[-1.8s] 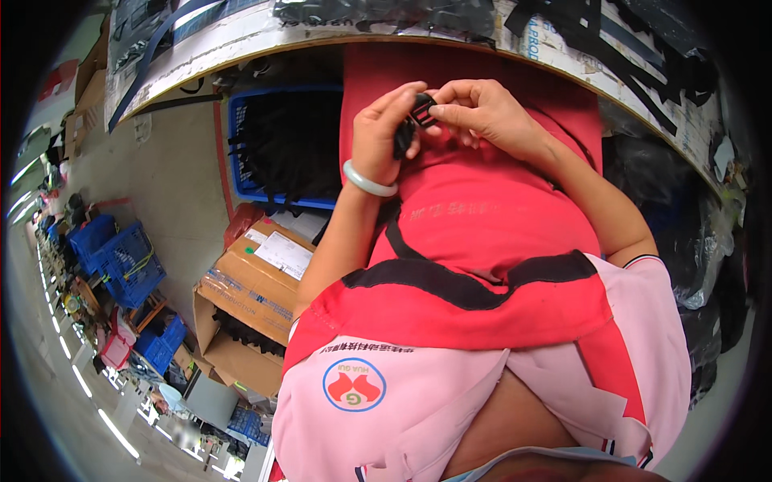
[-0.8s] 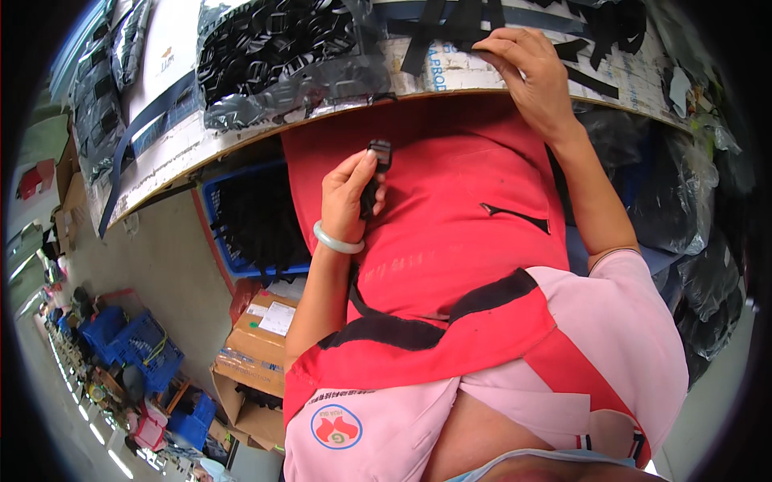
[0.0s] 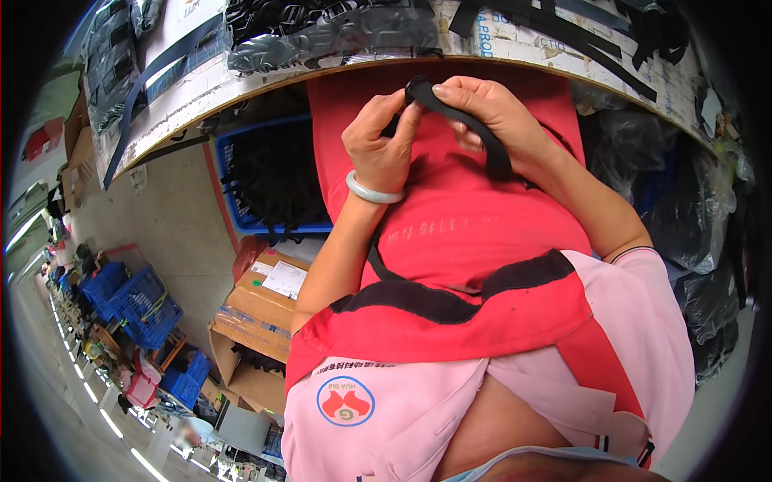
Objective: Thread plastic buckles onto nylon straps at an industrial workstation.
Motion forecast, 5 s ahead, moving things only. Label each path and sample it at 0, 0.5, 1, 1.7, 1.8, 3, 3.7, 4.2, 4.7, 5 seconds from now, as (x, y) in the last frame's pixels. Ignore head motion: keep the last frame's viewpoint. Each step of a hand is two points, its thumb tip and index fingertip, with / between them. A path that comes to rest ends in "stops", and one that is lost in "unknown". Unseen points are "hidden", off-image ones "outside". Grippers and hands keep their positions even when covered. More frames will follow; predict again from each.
black plastic buckle: (416, 87) (417, 92) (426, 101) (418, 97) (421, 97) hidden hidden hidden hidden hidden
black nylon strap: (480, 127) (482, 126) (470, 125) (436, 123) (438, 115) hidden hidden hidden hidden hidden
black plastic buckle: hidden hidden hidden hidden hidden (391, 138) (384, 110) (392, 102) (402, 107) (406, 107)
black nylon strap: hidden hidden hidden hidden hidden (443, 88) (450, 113) (448, 137) (452, 131) (425, 119)
left hand: (417, 108)/(412, 92) (416, 108)/(411, 93) (423, 112)/(421, 98) (414, 105)/(415, 99) (415, 107)/(415, 98) (409, 148)/(380, 73) (385, 120)/(386, 109) (391, 116)/(385, 101) (401, 126)/(397, 106) (392, 109)/(405, 109)
right hand: (444, 88)/(444, 108) (445, 87)/(444, 103) (436, 79)/(427, 90) (436, 115)/(457, 130) (435, 99)/(447, 115) (434, 105)/(428, 89) (423, 82)/(417, 98) (408, 108)/(409, 131) (416, 94)/(408, 107) (416, 110)/(410, 97)

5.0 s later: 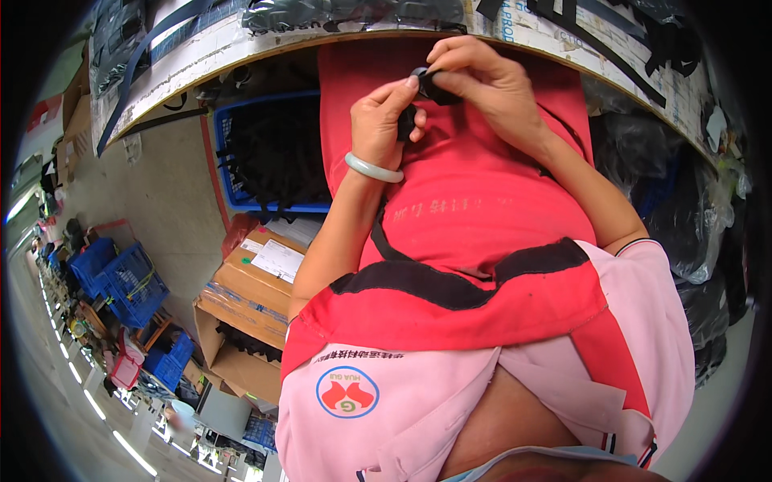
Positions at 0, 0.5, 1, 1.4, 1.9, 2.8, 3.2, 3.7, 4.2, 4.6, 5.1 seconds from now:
black plastic buckle: (422, 81) (426, 76) (311, 177) hidden hidden hidden hidden hidden hidden hidden hidden
black nylon strap: (444, 90) (440, 95) (361, 134) hidden hidden hidden hidden hidden hidden hidden hidden
black plastic buckle: hidden hidden hidden (301, 126) (382, 97) (402, 94) (413, 92) (400, 82) (418, 91) (254, 182) hidden
black nylon strap: hidden hidden outside outside (446, 134) (455, 132) (462, 122) (424, 90) (421, 111) (338, 157) hidden
left hand: (408, 81)/(420, 83) (422, 88)/(421, 75) (289, 167)/(300, 159) (305, 132)/(297, 104) (382, 101)/(384, 98) (407, 110)/(393, 80) (407, 109)/(380, 67) (398, 85)/(404, 78) (406, 93)/(410, 84) (232, 173)/(238, 155) (356, 105)/(347, 77)
right hand: (436, 81)/(430, 68) (439, 76)/(439, 70) (485, 31)/(483, 24) outside (421, 108)/(425, 114) (420, 100)/(423, 114) (421, 83)/(410, 84) (439, 88)/(438, 86) (428, 83)/(431, 97) (515, 26)/(514, 26) (538, 54)/(543, 45)

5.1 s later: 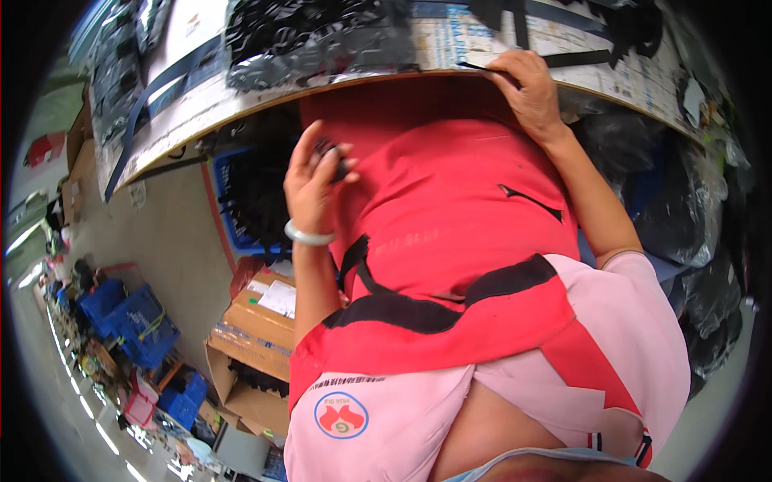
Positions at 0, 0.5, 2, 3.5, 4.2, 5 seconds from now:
black plastic buckle: (328, 154) (373, 124) (384, 126) hidden hidden hidden
black nylon strap: (567, 59) (428, 155) (402, 148) hidden hidden hidden
black plastic buckle: hidden hidden hidden (348, 151) (369, 137) (374, 130)
black nylon strap: (521, 24) (521, 24) (521, 24) (514, 43) (402, 156) (405, 148)
left hand: (332, 154)/(323, 128) (378, 138)/(387, 133) (377, 132)/(379, 125) (354, 154)/(360, 137) (384, 147)/(379, 136) (378, 145)/(373, 137)
right hand: (492, 76)/(495, 65) (399, 132)/(403, 144) (406, 149)/(429, 153) (528, 82)/(519, 69) (387, 139)/(392, 148) (389, 129)/(394, 140)

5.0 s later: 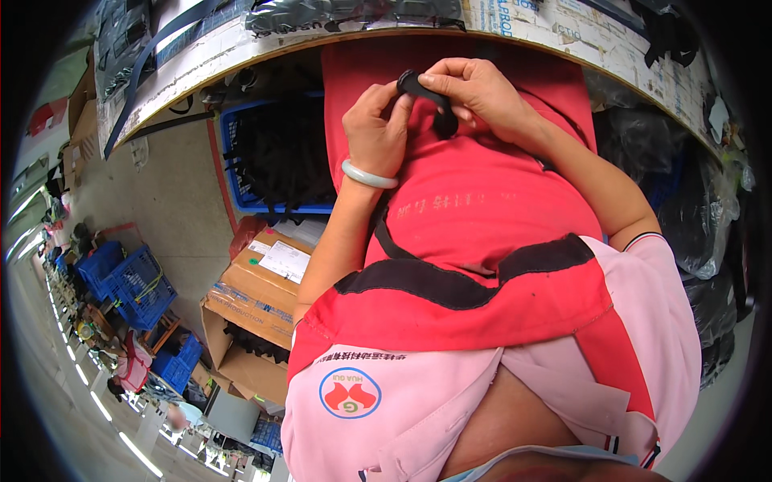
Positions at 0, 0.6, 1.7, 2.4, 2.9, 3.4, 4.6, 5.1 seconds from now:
black plastic buckle: (408, 82) (413, 79) (416, 107) hidden hidden hidden hidden hidden
black nylon strap: (442, 104) (422, 87) (416, 115) hidden hidden hidden hidden hidden
black plastic buckle: hidden hidden hidden hidden hidden hidden (478, 72) (481, 113)
handful of black buckles: hidden hidden hidden hidden hidden outside (438, 117) (451, 130)
left hand: (411, 99)/(406, 89) (410, 86)/(415, 79) (404, 110)/(405, 96) (294, 123)/(290, 111) outside outside (427, 82)/(443, 87) (468, 106)/(476, 111)
right hand: (426, 82)/(429, 95) (430, 84)/(428, 73) (427, 79)/(430, 93) (436, 43)/(439, 51) (524, 8)/(522, 13) (510, 12)/(513, 12) (491, 72)/(498, 87) (502, 80)/(501, 84)

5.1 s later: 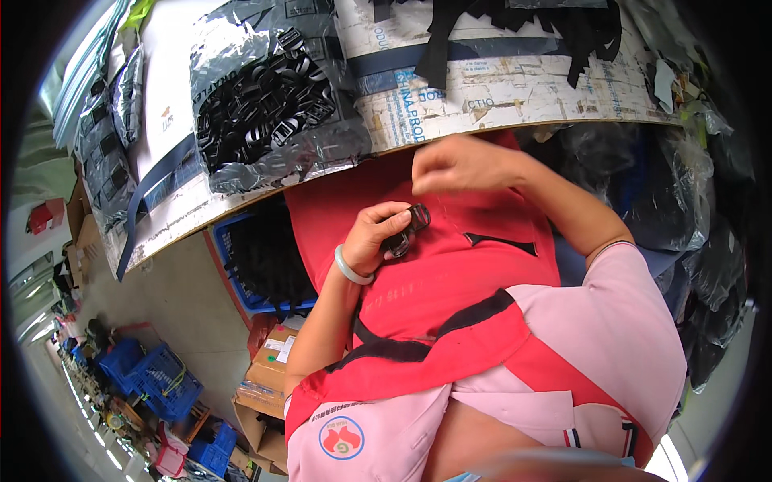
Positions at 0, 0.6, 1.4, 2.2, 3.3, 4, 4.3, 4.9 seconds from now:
black plastic buckle: (417, 217) (384, 190) (372, 171) (363, 177) (376, 184) (376, 187) (372, 186) (370, 210)
black nylon strap: (438, 48) (431, 114) (421, 202) (412, 199) (411, 211) (381, 200) (393, 207) (375, 230)
handful of black buckles: (396, 241) (376, 227) (376, 217) (359, 213) (362, 216) (372, 224) (368, 221) (358, 248)
left hand: (404, 216)/(414, 216) (369, 193)/(384, 191) (378, 190)/(377, 178) (371, 190)/(366, 180) (375, 197)/(370, 185) (369, 187)/(376, 183) (363, 189)/(364, 182) (359, 218)/(363, 213)
right hand: (423, 190)/(426, 188) (422, 181)/(407, 172) (394, 180)/(393, 195) (386, 170)/(383, 180) (382, 168)/(380, 176) (387, 191)/(377, 185) (387, 200)/(390, 194) (377, 197)/(382, 204)

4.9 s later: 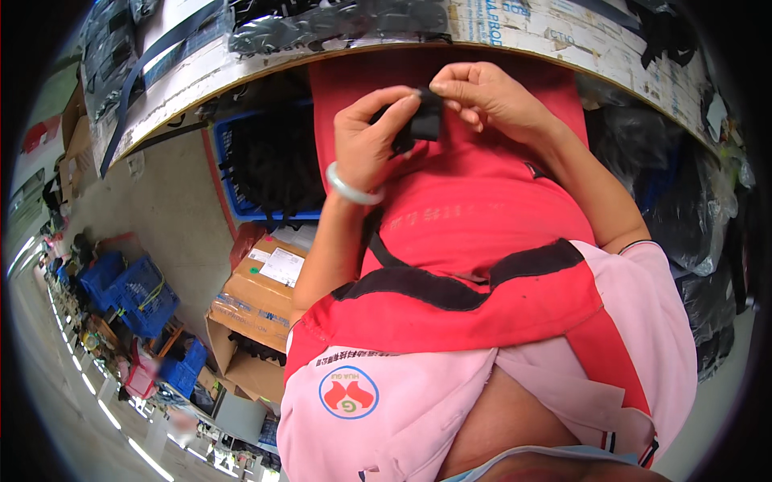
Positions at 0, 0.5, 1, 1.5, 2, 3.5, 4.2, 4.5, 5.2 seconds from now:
black plastic buckle: hidden hidden (405, 102) (420, 115) (408, 96) (434, 87) (426, 78) (431, 86) hidden
black nylon strap: hidden hidden hidden outside outside (477, 111) (442, 103) (441, 102) hidden
handful of black buckles: (401, 139) (383, 149) (367, 158) (404, 152) (399, 135) hidden (409, 116) (409, 122) (382, 148)
left hand: (412, 103)/(416, 100) (324, 172)/(289, 126) (376, 121)/(386, 112) (404, 110)/(419, 131) (396, 95)/(416, 105) (429, 100)/(425, 86) (419, 84)/(422, 77) (423, 94)/(426, 84) (345, 171)/(316, 119)
right hand: (438, 86)/(439, 99) (385, 130)/(388, 135) (417, 92)/(416, 100) (484, 36)/(474, 21) (513, 12)/outside (447, 71)/(432, 75) (450, 104)/(469, 112) (446, 77)/(446, 87) (378, 132)/(378, 136)

